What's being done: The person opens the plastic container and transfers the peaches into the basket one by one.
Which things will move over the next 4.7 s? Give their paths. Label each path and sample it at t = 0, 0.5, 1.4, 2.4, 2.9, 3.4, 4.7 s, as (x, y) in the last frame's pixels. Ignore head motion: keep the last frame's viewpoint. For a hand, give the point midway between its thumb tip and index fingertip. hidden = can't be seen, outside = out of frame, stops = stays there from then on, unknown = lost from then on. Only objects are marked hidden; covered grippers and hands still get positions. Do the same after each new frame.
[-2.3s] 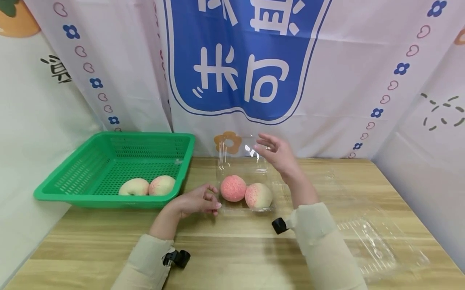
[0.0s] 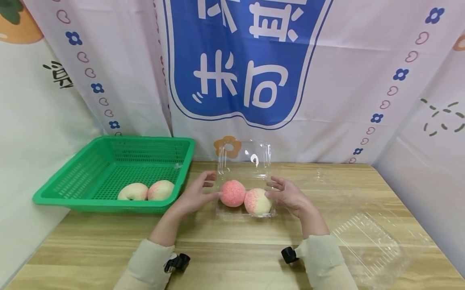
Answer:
pink and cream peach: (232, 193) (232, 193) (233, 195) (232, 196) (231, 195) (231, 191) (178, 170)
left hand: (214, 182) (225, 184) (230, 194) (228, 196) (228, 195) (227, 192) (175, 170)

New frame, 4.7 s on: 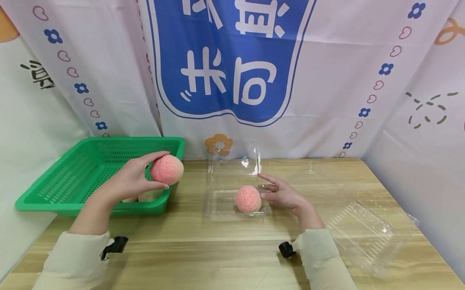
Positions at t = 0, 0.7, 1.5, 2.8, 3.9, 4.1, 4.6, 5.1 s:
pink and cream peach: (168, 170) (140, 167) (112, 172) (108, 180) (118, 179) (114, 182) stops
left hand: (164, 171) (137, 166) (108, 171) (104, 179) (114, 171) (116, 166) (135, 153) (186, 163)

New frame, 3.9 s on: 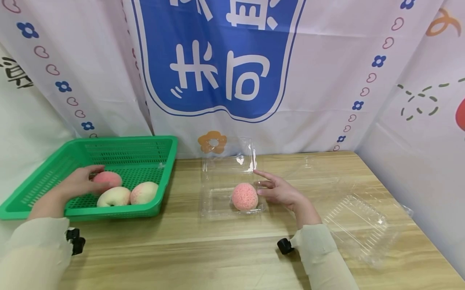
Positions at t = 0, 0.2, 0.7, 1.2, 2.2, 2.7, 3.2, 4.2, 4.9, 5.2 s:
pink and cream peach: (245, 197) (245, 197) (245, 197) (245, 197) (245, 197) (245, 197) (244, 197) (244, 199) (236, 195) (227, 189)
left hand: (103, 174) (105, 169) (125, 154) (179, 163) (233, 186) (239, 190) (239, 194) (239, 198) (231, 195) (222, 190)

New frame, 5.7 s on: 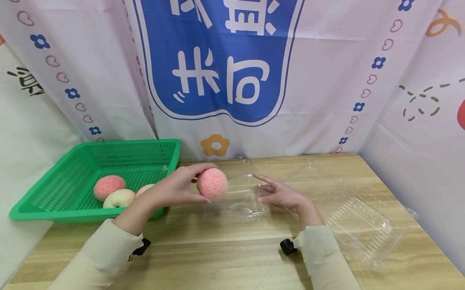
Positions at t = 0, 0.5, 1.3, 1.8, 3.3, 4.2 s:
pink and cream peach: (212, 184) (193, 175) (159, 164) (148, 152) (155, 142) (160, 161)
left hand: (208, 186) (189, 176) (155, 164) (145, 152) (151, 141) (157, 159)

